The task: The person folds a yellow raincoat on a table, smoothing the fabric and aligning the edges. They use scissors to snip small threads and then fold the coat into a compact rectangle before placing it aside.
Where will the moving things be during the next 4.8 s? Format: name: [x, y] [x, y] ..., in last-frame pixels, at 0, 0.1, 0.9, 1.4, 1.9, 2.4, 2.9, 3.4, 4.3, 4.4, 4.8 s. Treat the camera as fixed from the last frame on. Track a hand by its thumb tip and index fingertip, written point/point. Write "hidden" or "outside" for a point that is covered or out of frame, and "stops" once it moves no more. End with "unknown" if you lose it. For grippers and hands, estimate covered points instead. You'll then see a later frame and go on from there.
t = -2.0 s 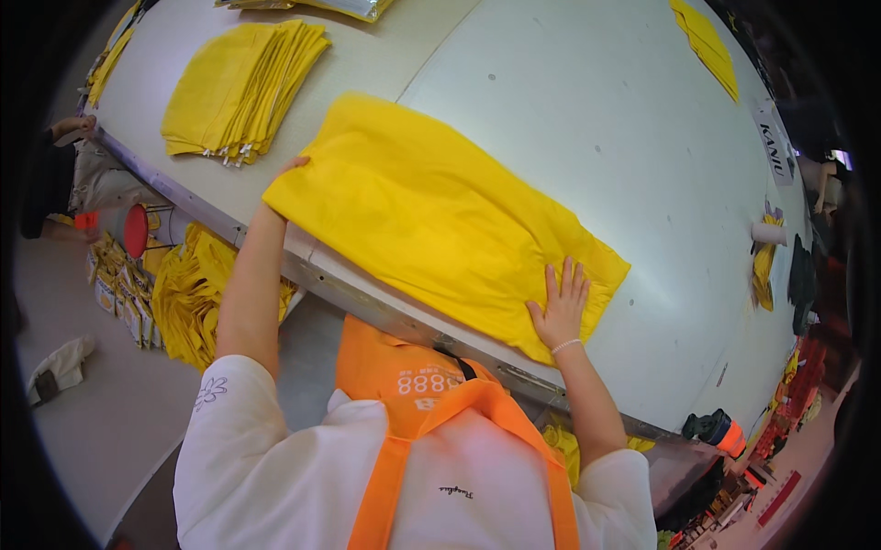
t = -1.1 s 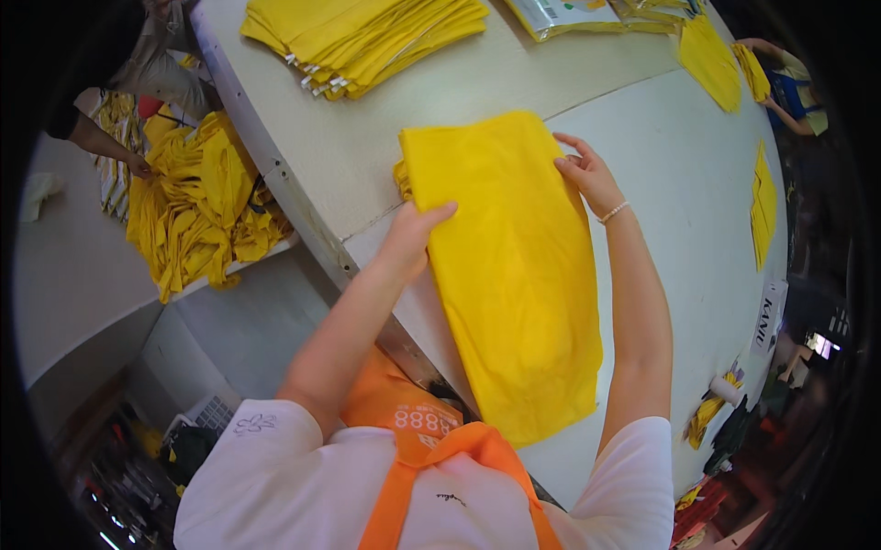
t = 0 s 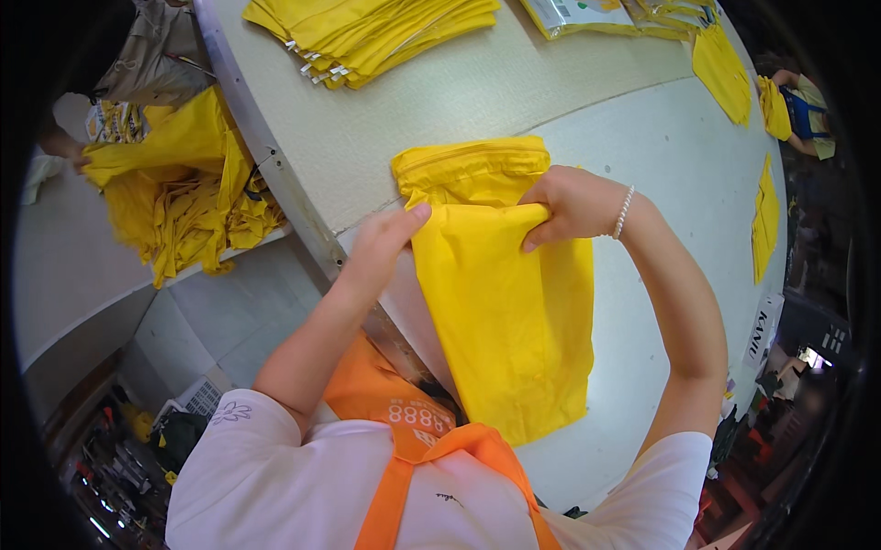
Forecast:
yellow raincoat: [507, 289] [507, 289] [504, 258] [518, 244] [500, 284] [496, 285] [507, 294] [513, 296] [521, 324] [522, 318] [522, 314]
left hand: [429, 221]/[433, 212] [435, 227]/[423, 198] [419, 169]/[419, 174] [430, 141]/[419, 139] [477, 207]/[493, 158] unknown
right hand: [533, 252]/[529, 225] [526, 247]/[524, 222] [562, 146]/[563, 137] [589, 120]/[598, 114] [515, 152]/[528, 132] [577, 351]/[604, 345] [531, 196]/[532, 203] [538, 363]/[574, 350] [583, 353]/[588, 335] [561, 258]/[572, 260] [571, 369]/[588, 361]

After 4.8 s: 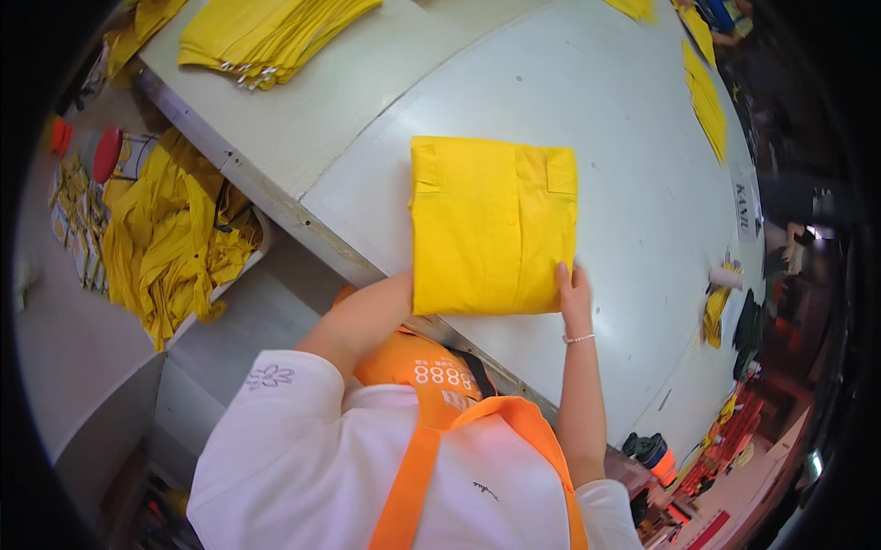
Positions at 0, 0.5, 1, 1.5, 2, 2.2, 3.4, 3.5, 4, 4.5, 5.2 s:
yellow raincoat: [493, 227] [489, 238] [493, 241] [478, 258] [533, 214] [556, 211] [482, 217] [481, 204] [468, 131] [453, 139] [534, 301]
yellow zip pouch with printed front: [241, 27] [241, 27] [241, 27] [241, 27] [241, 27] [241, 27] [241, 27] [241, 27] [241, 27] [260, 15] [433, 180]
left hand: [496, 247]/[510, 254] [495, 253]/[503, 263] [417, 242]/[431, 257] [413, 278]/[392, 245] [506, 145]/[500, 119] [470, 203]/[483, 179] [438, 242]/[390, 215] [436, 227]/[384, 202] [421, 190]/[421, 171] [305, 45]/[299, 25] [431, 237]/[438, 217]
right hand: [559, 260]/[574, 252] [543, 280]/[532, 281] [537, 281]/[534, 277] [522, 287]/[539, 282] [609, 213]/[603, 196] [605, 267]/[618, 247] [512, 234]/[561, 225] [506, 223]/[567, 204] [412, 152]/[461, 125] [409, 167]/[439, 134] [516, 339]/[540, 306]

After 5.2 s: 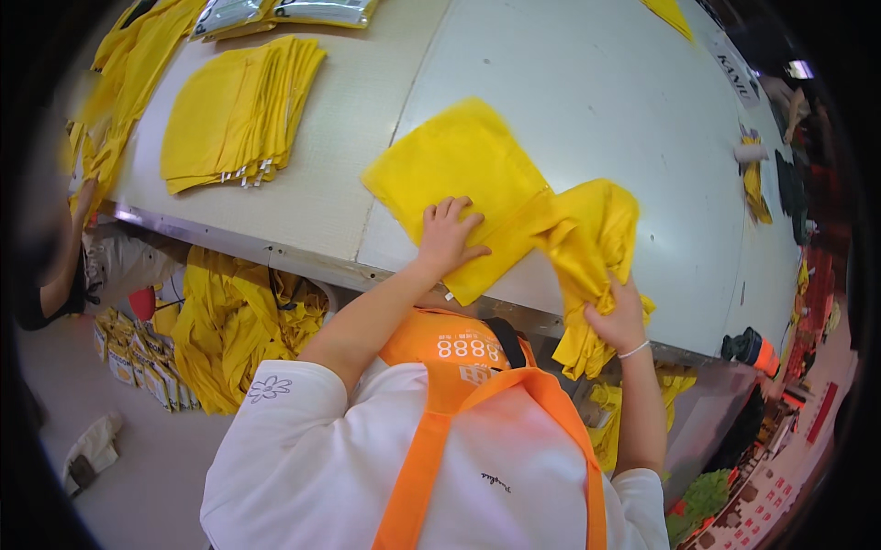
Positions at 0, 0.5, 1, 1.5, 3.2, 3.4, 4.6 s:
yellow raincoat: [595, 261] [540, 286] [514, 251] [523, 230] [520, 237] [477, 211] [456, 247]
yellow zip pouch with printed front: [461, 192] [459, 180] [480, 162] [465, 143] [525, 155] [487, 129] [487, 167]
left hand: [482, 242]/[481, 221] [477, 215]/[473, 212] [430, 239]/[420, 215] [491, 261]/[478, 263] [461, 250]/[475, 218] [447, 232]/[456, 217] [448, 234]/[471, 228]
right hand: [592, 301]/[601, 263] [562, 339]/[548, 299] [534, 274]/[521, 238] [522, 240]/[523, 202] [537, 161]/[550, 142] [497, 157]/[501, 153] [450, 184]/[457, 170]

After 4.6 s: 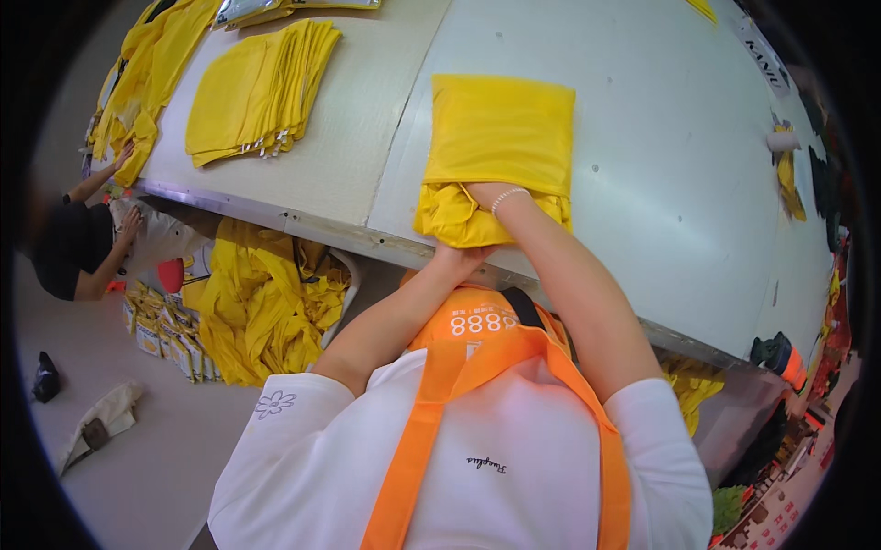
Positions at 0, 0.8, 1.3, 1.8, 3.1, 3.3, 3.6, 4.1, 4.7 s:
yellow raincoat: [468, 213] [488, 207] [524, 172] [583, 159] [594, 164] [593, 158] [580, 195] [588, 216] [606, 247]
yellow zip pouch with printed front: [501, 135] [515, 130] [526, 116] [541, 106] [530, 119] [525, 115] [530, 132] [546, 154] [563, 207]
left hand: [460, 200]/[486, 197] [465, 190]/[492, 184] [486, 194]/[496, 193] [550, 188]/[604, 142] [560, 174]/[589, 145] [551, 177]/[590, 150] [549, 220]/[576, 209] [561, 229]/[586, 218] [597, 257]/[613, 236]
right hand: [459, 149]/[468, 135] [488, 193]/[493, 178] [536, 205]/[517, 208] [559, 181]/[538, 193] [552, 194]/[550, 184] [567, 193]/[568, 182] [614, 219]/[616, 218] [537, 268]/[536, 249] [585, 303]/[585, 300]

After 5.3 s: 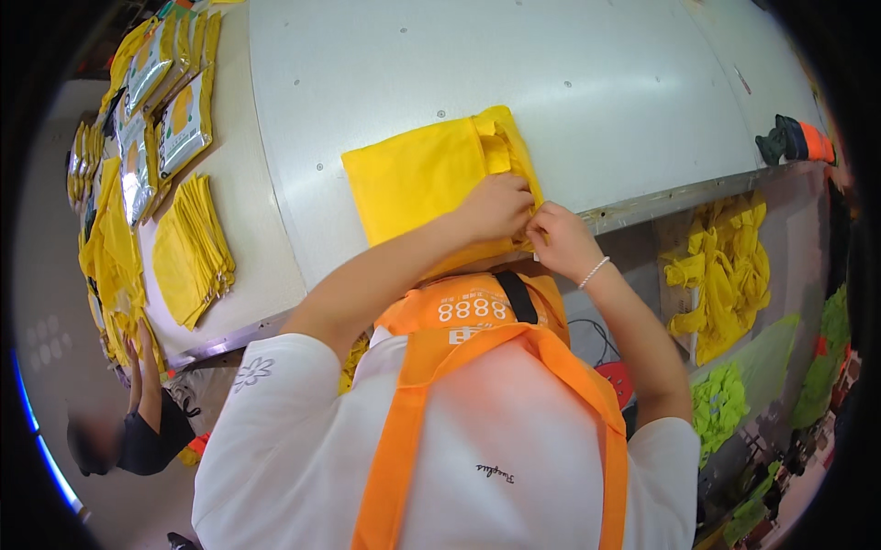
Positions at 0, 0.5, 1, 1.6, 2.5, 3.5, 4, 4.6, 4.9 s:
yellow raincoat: [501, 158] [483, 166] [475, 155] [472, 152] [477, 155] hidden hidden hidden hidden
yellow zip pouch with printed front: [434, 190] [432, 208] [426, 201] [420, 193] [420, 194] [411, 197] [422, 197] stops
left hand: [518, 210]/[524, 191] [460, 164]/[456, 129] [467, 161]/[466, 125] [474, 147]/[456, 123] [467, 164]/[449, 125] [451, 167]/[458, 146] [437, 135]/[431, 119] [434, 115]/[430, 123] [430, 112]/[427, 122]
right hand: [536, 230]/[535, 226] [494, 141]/[504, 150] [483, 125]/[493, 130] [497, 159]/[495, 145] [488, 163]/[506, 148] [465, 171]/[471, 168] [452, 118]/[447, 118] [479, 166]/[479, 163] [512, 258]/[517, 253]

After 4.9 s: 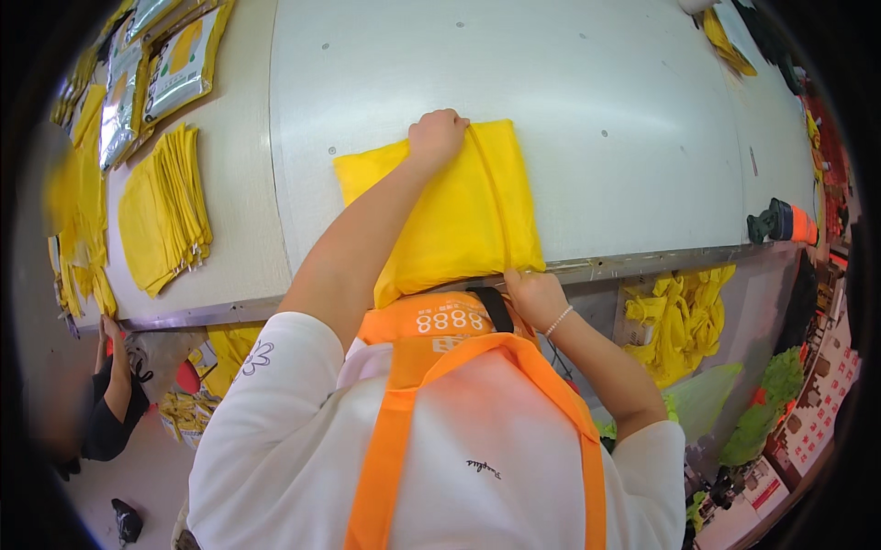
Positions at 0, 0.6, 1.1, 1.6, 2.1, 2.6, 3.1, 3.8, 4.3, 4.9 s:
yellow zip pouch with printed front: [443, 209] [451, 186] [303, 167] [164, 72] stops
yellow raincoat: hidden hidden hidden hidden hidden [688, 310] [688, 310] [688, 310] [691, 311] [750, 348]
left hand: [465, 122]/[457, 131] [416, 165]/[394, 132] [264, 222]/[251, 209] [265, 261]/[257, 252] [259, 258]/[253, 249] [548, 233]/[559, 201] [610, 259]/[624, 233] [713, 251]/[728, 237] [713, 249]/[729, 237] [714, 258]/[728, 241]
right hand: [511, 289]/[516, 285] [564, 209]/[553, 203] [381, 151]/[383, 129] [199, 57]/[221, 42] [335, 98]/[348, 81] [582, 342]/[582, 334] [610, 351]/[607, 346] [678, 325]/[675, 327] [682, 327]/[680, 329] [743, 366]/[744, 364]

